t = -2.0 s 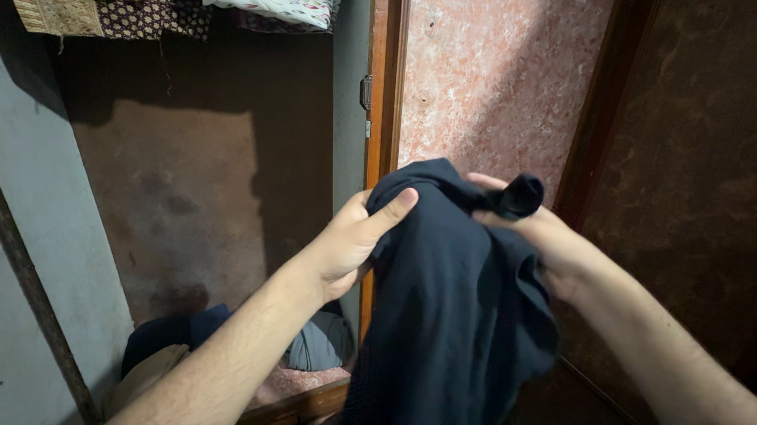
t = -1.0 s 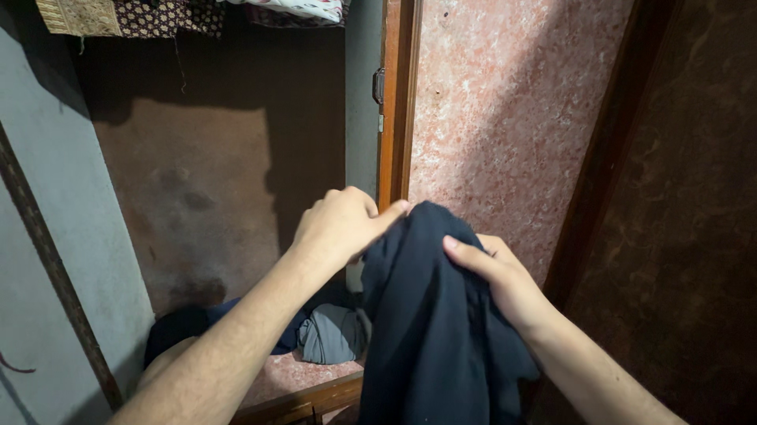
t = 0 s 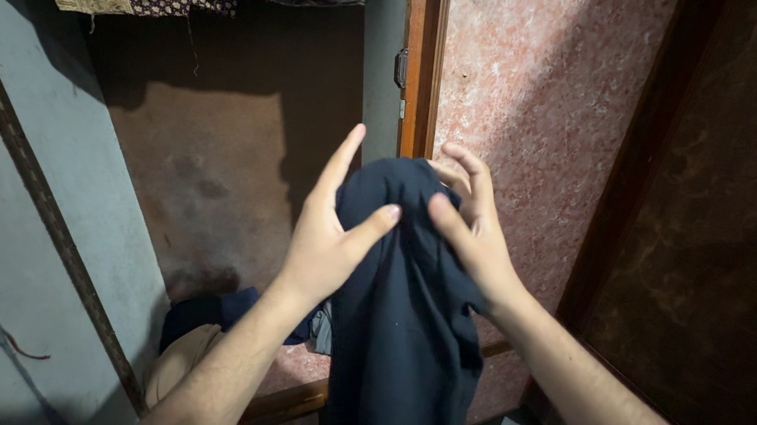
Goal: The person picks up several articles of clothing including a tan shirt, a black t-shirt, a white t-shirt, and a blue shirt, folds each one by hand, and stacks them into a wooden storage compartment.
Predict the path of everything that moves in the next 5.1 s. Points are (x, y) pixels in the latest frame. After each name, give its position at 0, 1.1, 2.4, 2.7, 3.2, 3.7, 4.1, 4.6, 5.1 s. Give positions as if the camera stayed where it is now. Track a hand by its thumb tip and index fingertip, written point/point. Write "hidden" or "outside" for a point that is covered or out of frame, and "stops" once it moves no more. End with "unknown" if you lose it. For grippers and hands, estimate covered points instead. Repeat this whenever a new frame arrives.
black t-shirt: (402, 295) (360, 319) (353, 314) (356, 311) (366, 312) (364, 304) (374, 308) (383, 320) (370, 309)
left hand: (395, 209)/(362, 124) (371, 259)/(339, 198) (325, 231)/(326, 217) (358, 256)/(335, 194) (374, 271)/(342, 222) (333, 236)/(344, 241) (335, 247)/(352, 246) (392, 315)/(353, 245) (356, 276)/(334, 247)
right hand: (434, 200)/(447, 150) (384, 229)/(382, 217) (360, 302)/(368, 223) (374, 266)/(399, 196) (395, 238)/(364, 240) (351, 333)/(382, 236) (361, 319)/(389, 256) (389, 260)/(389, 253) (380, 281)/(389, 237)

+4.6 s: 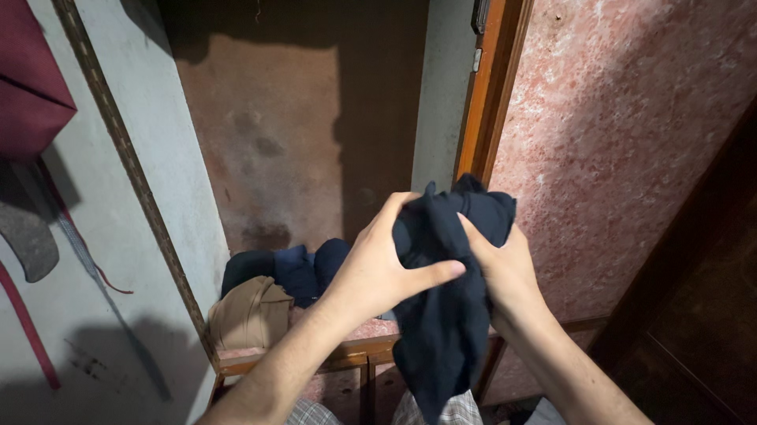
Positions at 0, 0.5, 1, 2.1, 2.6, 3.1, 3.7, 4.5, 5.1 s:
black t-shirt: (447, 277) (434, 265) (426, 251) (353, 302) (322, 307) (312, 293) (321, 294) stops
left hand: (462, 274)/(424, 197) (426, 229)/(402, 196) (382, 225)/(384, 233) (335, 304)/(327, 289) (312, 312)/(288, 295) (305, 311)/(299, 279) (327, 292)/(316, 268) (324, 290)/(315, 267) (270, 262)/(287, 245)
right hand: (460, 218)/(457, 210) (452, 238)/(458, 194) (431, 275)/(453, 208) (372, 290)/(367, 291) (337, 302)/(343, 295) (324, 300)/(328, 277) (320, 294)/(326, 271) (322, 293)/(327, 271) (387, 247)/(371, 233)

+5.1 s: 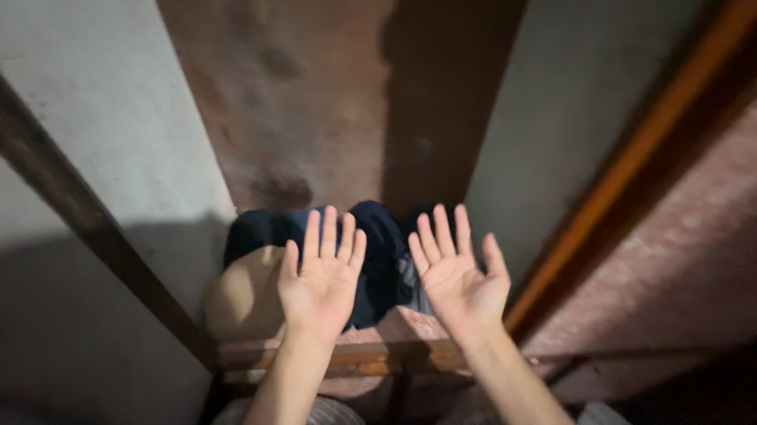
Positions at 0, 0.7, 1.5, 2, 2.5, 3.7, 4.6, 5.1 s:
white t-shirt: (603, 416) (603, 416) (603, 416) (603, 416) outside outside outside outside
left hand: (292, 238)/(319, 209) (749, 350)/outside outside outside outside outside outside outside
right hand: (491, 230)/(459, 200) outside outside outside outside outside outside outside

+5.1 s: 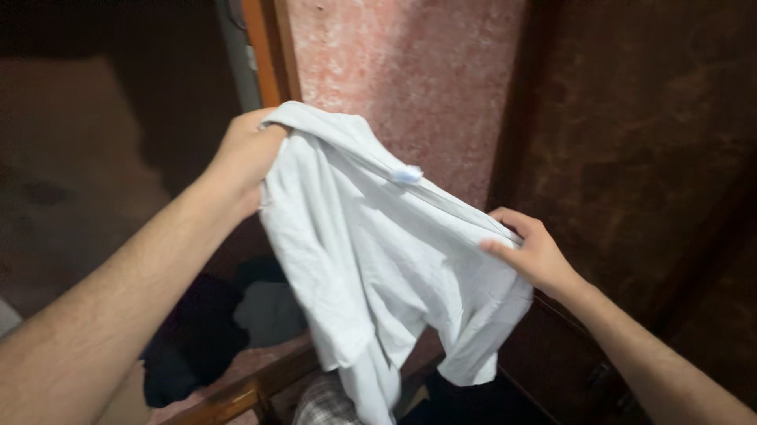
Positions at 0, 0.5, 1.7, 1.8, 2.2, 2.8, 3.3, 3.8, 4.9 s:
white t-shirt: (384, 254) (336, 219) (340, 234) (341, 234) (355, 236) (323, 231) (270, 253) (245, 308) (212, 349)
left hand: (294, 119)/(313, 121) (172, 105)/(190, 105) (240, 78)/(283, 65) (246, 70)/(277, 56) (290, 162)/(277, 123) (190, 88)/(246, 89) (164, 43)/(204, 65) (172, 191)/(171, 144) (134, 279)/(73, 219)
right hand: (483, 243)/(480, 233) (499, 137)/(480, 142) (307, 177)/(312, 126) (337, 149)/(321, 131) (343, 113)/(322, 133) (307, 104)/(293, 113) (286, 188)/(253, 207) (255, 223)/(247, 239) (234, 227)/(241, 210)

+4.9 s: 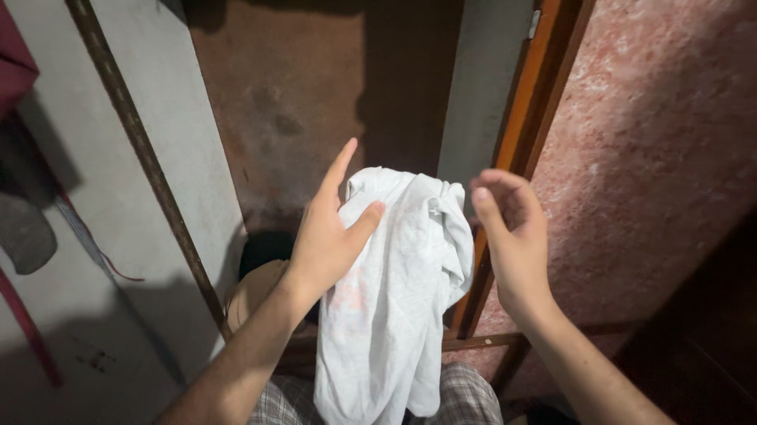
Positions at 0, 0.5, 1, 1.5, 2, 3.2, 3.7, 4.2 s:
white t-shirt: (390, 289) (377, 283) (348, 262) (340, 248) (336, 255) (348, 247) (341, 244) (353, 253)
left hand: (381, 208)/(356, 141) (359, 215)/(348, 183) (324, 214)/(323, 195) (327, 220)/(306, 183) (313, 220)/(310, 216) (337, 242)/(326, 212) (332, 232)/(324, 218) (308, 232)/(320, 246)
right hand: (477, 191)/(477, 175) (391, 304)/(386, 211) (365, 252)/(380, 211) (358, 205)/(359, 211) (360, 208)/(353, 218) (363, 211)/(371, 216) (344, 230)/(364, 201) (346, 234)/(359, 206)

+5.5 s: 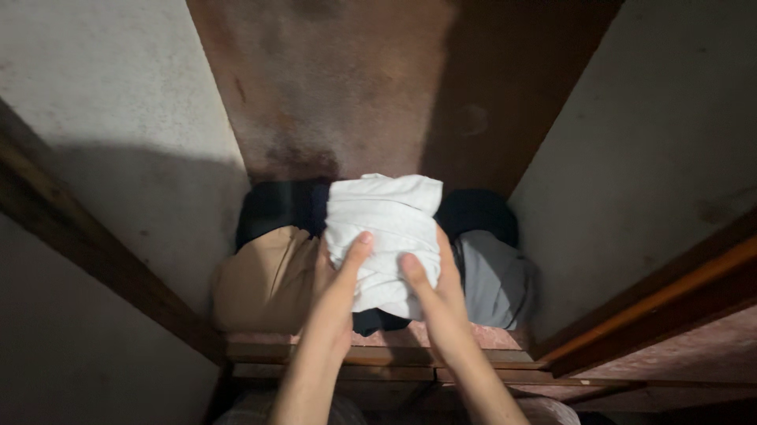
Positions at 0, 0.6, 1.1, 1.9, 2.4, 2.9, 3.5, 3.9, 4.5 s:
white t-shirt: (383, 242) (417, 257) (390, 248) (265, 195) (228, 181) (242, 195) stops
left hand: (368, 236)/(341, 223) (408, 249)/(391, 233) (371, 231)/(363, 223) (271, 232)/(229, 207) (255, 227)/(203, 204) (229, 226)/(232, 213) (230, 226)/(225, 199) (237, 238)/(247, 199) (471, 292)/(471, 225)
right hand: (406, 254)/(417, 221) (444, 253)/(435, 247) (412, 242)/(406, 244) (273, 191)/(281, 189) (249, 220)/(262, 164) (240, 228)/(237, 179) (267, 212)/(265, 184) (492, 190)/(466, 156) outside/(712, 253)

